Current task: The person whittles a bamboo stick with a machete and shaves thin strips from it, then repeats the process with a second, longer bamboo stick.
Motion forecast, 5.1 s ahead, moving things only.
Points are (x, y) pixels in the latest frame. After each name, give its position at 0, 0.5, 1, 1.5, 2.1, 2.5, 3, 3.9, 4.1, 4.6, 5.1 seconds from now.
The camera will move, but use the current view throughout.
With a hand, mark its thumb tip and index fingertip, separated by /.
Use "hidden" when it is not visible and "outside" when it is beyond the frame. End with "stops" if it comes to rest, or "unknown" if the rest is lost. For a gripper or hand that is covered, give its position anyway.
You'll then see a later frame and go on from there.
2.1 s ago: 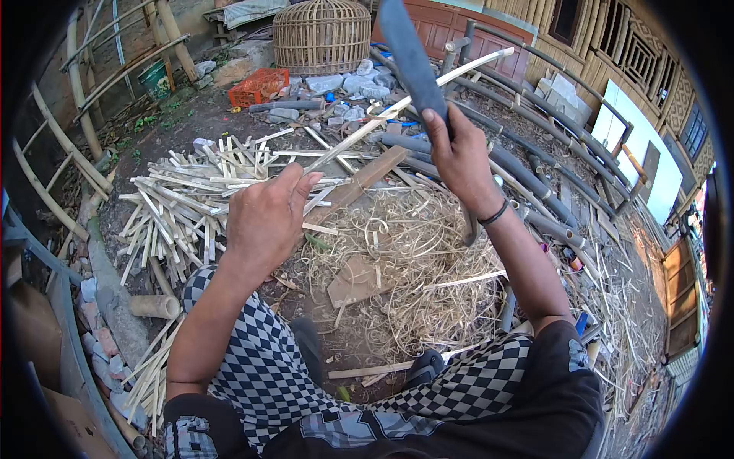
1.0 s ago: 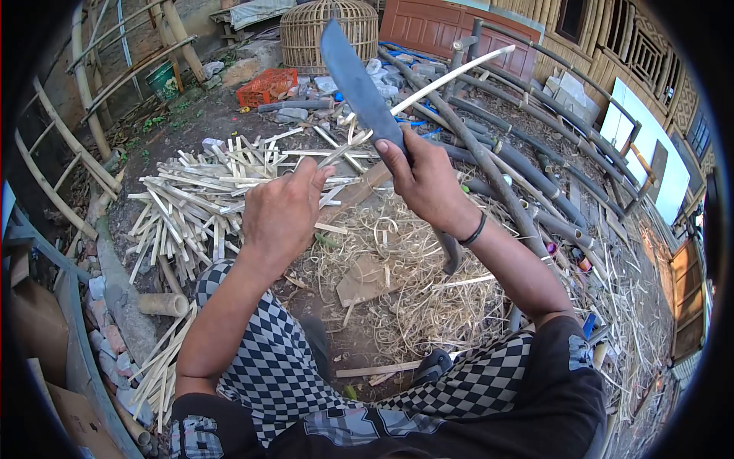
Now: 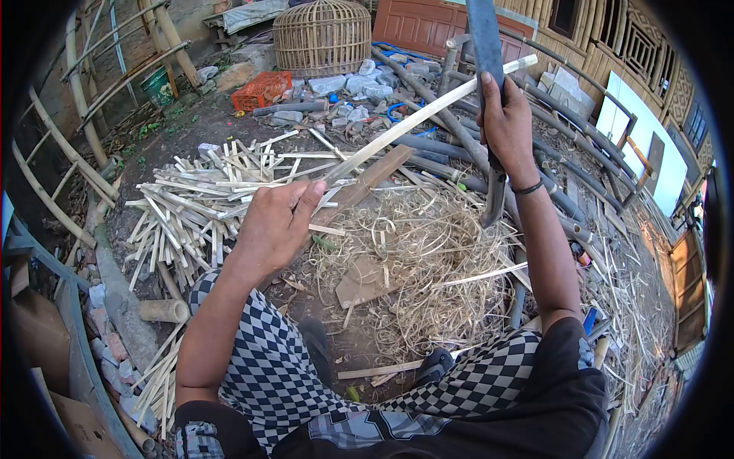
machete with dark steel blade: (492, 86) (478, 81) (500, 81) (460, 95) (442, 97) (447, 89) (383, 130) (437, 89) (478, 74) (482, 75) (487, 85)
long flat bamboo stick: (413, 119) (386, 91) (408, 108) (400, 101) (400, 106) (396, 97) (391, 109) (388, 89) (391, 81) (395, 91) (377, 104)
left hand: (319, 179)/(301, 204) (305, 166)/(289, 202) (323, 174)/(302, 204) (312, 169)/(292, 199) (316, 170)/(298, 197) (314, 166)/(301, 191) (319, 167)/(305, 189) (308, 163)/(311, 195) (309, 166)/(325, 198) (318, 179)/(329, 191) (329, 187)/(339, 184)
right hand: (484, 73)/(481, 89) (473, 80)/(476, 87) (493, 73)/(490, 88) (456, 91)/(459, 100) (443, 90)/(448, 103) (437, 86)/(444, 100) (380, 136)/(395, 138) (429, 94)/(432, 105) (472, 70)/(469, 86) (475, 70)/(474, 90) (485, 66)/(473, 86)

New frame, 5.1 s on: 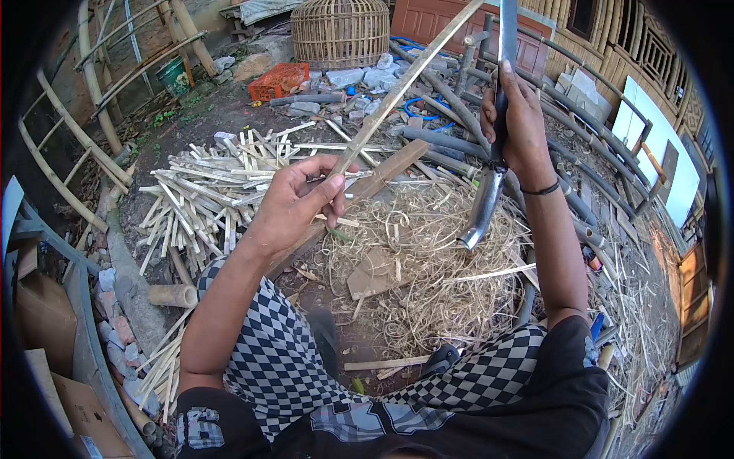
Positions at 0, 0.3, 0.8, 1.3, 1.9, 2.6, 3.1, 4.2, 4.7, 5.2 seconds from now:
machete with dark steel blade: (505, 80) (476, 100) (435, 132) (402, 201) (423, 257) (424, 295) (420, 300) (382, 212) (381, 229) (367, 223)
long flat bamboo stick: (396, 94) (413, 116) (390, 154) (377, 198) (361, 184) (366, 188) (358, 185) (361, 185) (356, 193) (345, 187)
left hand: (346, 174)/(356, 172) (380, 197)/(383, 184) (393, 188)/(370, 146) (348, 99)/(337, 92) (358, 114)/(366, 130) (371, 144)/(373, 140) (357, 125)/(359, 124) (375, 120)/(373, 133) (354, 120)/(353, 131) (323, 123)/(324, 123)
right hand: (503, 61)/(491, 81) (453, 78)/(444, 86) (402, 122)/(404, 128) (380, 203)/(386, 203) (404, 252)/(422, 252) (427, 309)/(440, 301) (422, 316)/(435, 308) (379, 215)/(375, 230) (379, 238)/(380, 252) (365, 233)/(369, 241)

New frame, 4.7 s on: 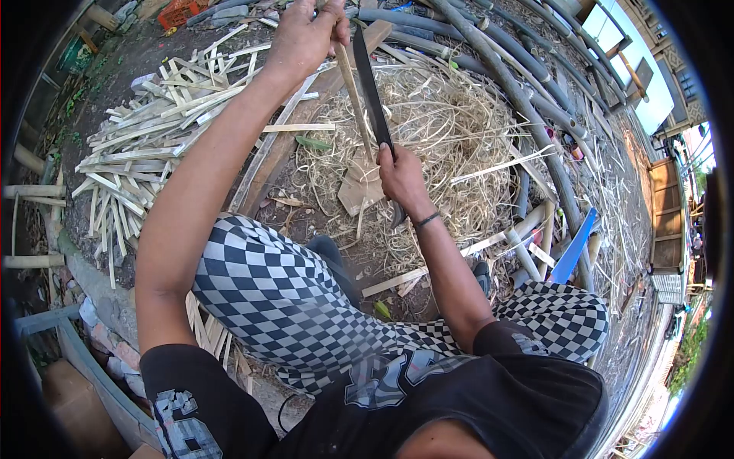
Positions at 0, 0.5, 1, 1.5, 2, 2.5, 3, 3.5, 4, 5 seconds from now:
machete with dark steel blade: (381, 132) (358, 126) (342, 130) (353, 147) (375, 168) (387, 189) (376, 166) (367, 168) (382, 189) (474, 98)
long flat bamboo stick: (353, 94) (326, 86) (312, 91) (320, 104) (337, 110) (347, 109) (361, 109) (338, 103) (327, 106) (416, 130)
left hand: outside/(337, 11) (281, 10)/(283, 10) (263, 13)/(263, 25) (258, 30)/(259, 24) (275, 15)/(278, 19) (288, 11)/(293, 21) (324, 10)/(327, 17) (285, 8)/(281, 24) (264, 20)/(270, 33) (417, 87)/(422, 62)
right hand: (382, 143)/(383, 161) (358, 139)/(362, 147) (343, 137)/(347, 140) (353, 159)/(359, 162) (373, 173)/(377, 176) (387, 195)/(392, 200) (374, 173)/(375, 179) (363, 175)/(367, 179) (383, 195)/(386, 200) (466, 130)/(449, 116)

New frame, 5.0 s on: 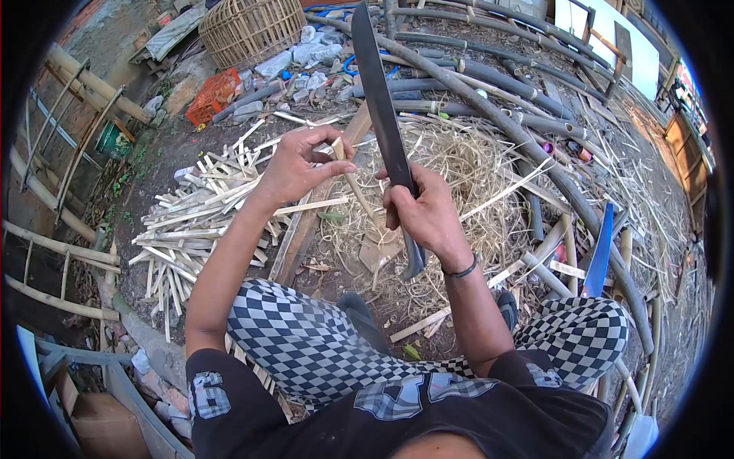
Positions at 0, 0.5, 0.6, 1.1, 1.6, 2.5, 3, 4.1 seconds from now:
long flat bamboo stick: (358, 193) (373, 205) (375, 206) (378, 206) (381, 199) (383, 191) (381, 190) (382, 180)
left hand: (350, 163)/(349, 145) (369, 199)/(376, 174) (373, 201)/(378, 176) (376, 201)/(377, 178) (379, 200)/(382, 176) (385, 188)/(382, 171) (380, 187)/(379, 168) (375, 182)/(370, 168)
right hand: (394, 181)/(381, 175) (397, 186)/(390, 176) (394, 191)/(388, 182) (394, 195)/(387, 180) (396, 195)/(389, 179) (400, 194)/(395, 176) (399, 197)/(392, 173) (398, 186)/(392, 160)

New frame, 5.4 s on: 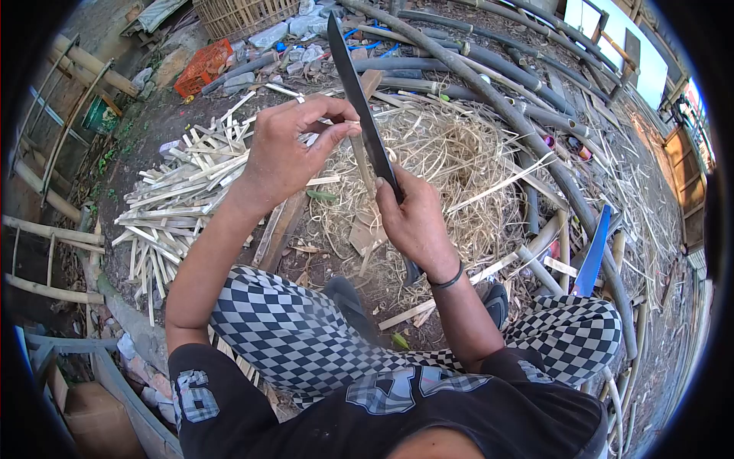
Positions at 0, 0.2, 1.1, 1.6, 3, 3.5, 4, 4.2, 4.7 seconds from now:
machete with dark steel blade: (380, 161) (385, 154) (401, 140) (402, 139) (399, 153) (400, 149) (400, 147) (401, 147) (418, 150)
long flat bamboo stick: (364, 166) (361, 163) (385, 169) (388, 170) (387, 174) (386, 173) (386, 169) (388, 169) (383, 175)
left hand: (350, 123)/(351, 111) (350, 125)/(353, 111) (378, 168)/(376, 146) (385, 174)/(386, 151) (382, 182)/(382, 168) (383, 177)/(375, 166) (386, 178)/(381, 166) (389, 175)/(389, 159) (387, 155)/(395, 136)
right hand: (386, 181)/(380, 170) (391, 180)/(385, 170) (402, 182)/(399, 159) (401, 183)/(397, 160) (402, 183)/(396, 165) (405, 183)/(398, 167) (403, 185)/(398, 162) (402, 181)/(397, 162) (408, 176)/(404, 170)

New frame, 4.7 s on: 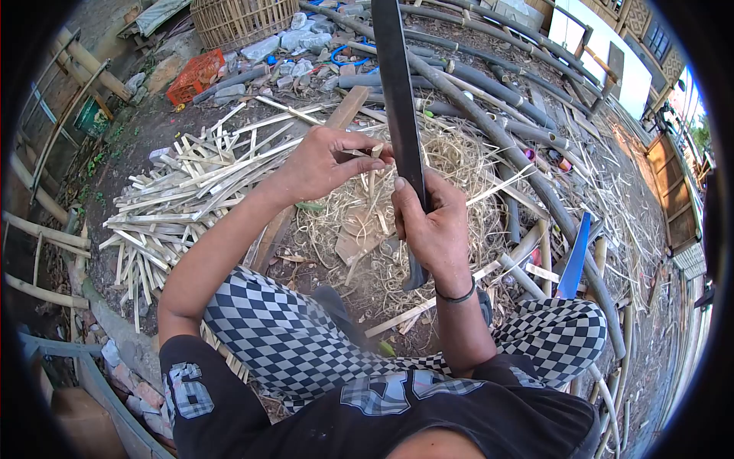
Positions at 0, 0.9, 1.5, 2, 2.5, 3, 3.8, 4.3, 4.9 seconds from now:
machete with dark steel blade: (407, 158) (398, 160) (412, 159) (395, 163) (379, 167) (375, 167) (362, 166) (362, 159) (355, 158)
long flat bamboo stick: (374, 181) (375, 189) (367, 179) (360, 173) (360, 176) (360, 179) (350, 173) (350, 168) (343, 164)
left hand: (378, 163)/(386, 146) (377, 179)/(382, 160) (364, 150)/(369, 141) (347, 136)/(352, 122) (351, 141)/(354, 126) (351, 155)/(347, 131) (348, 152)/(342, 133) (341, 150)/(343, 136) (340, 141)/(338, 128)
right hand: (398, 181)/(394, 176) (388, 184)/(385, 167) (402, 179)/(397, 161) (391, 184)/(388, 185) (377, 187)/(375, 188) (375, 186)/(372, 184) (362, 178)/(363, 180) (358, 174)/(360, 175) (352, 173)/(354, 173)

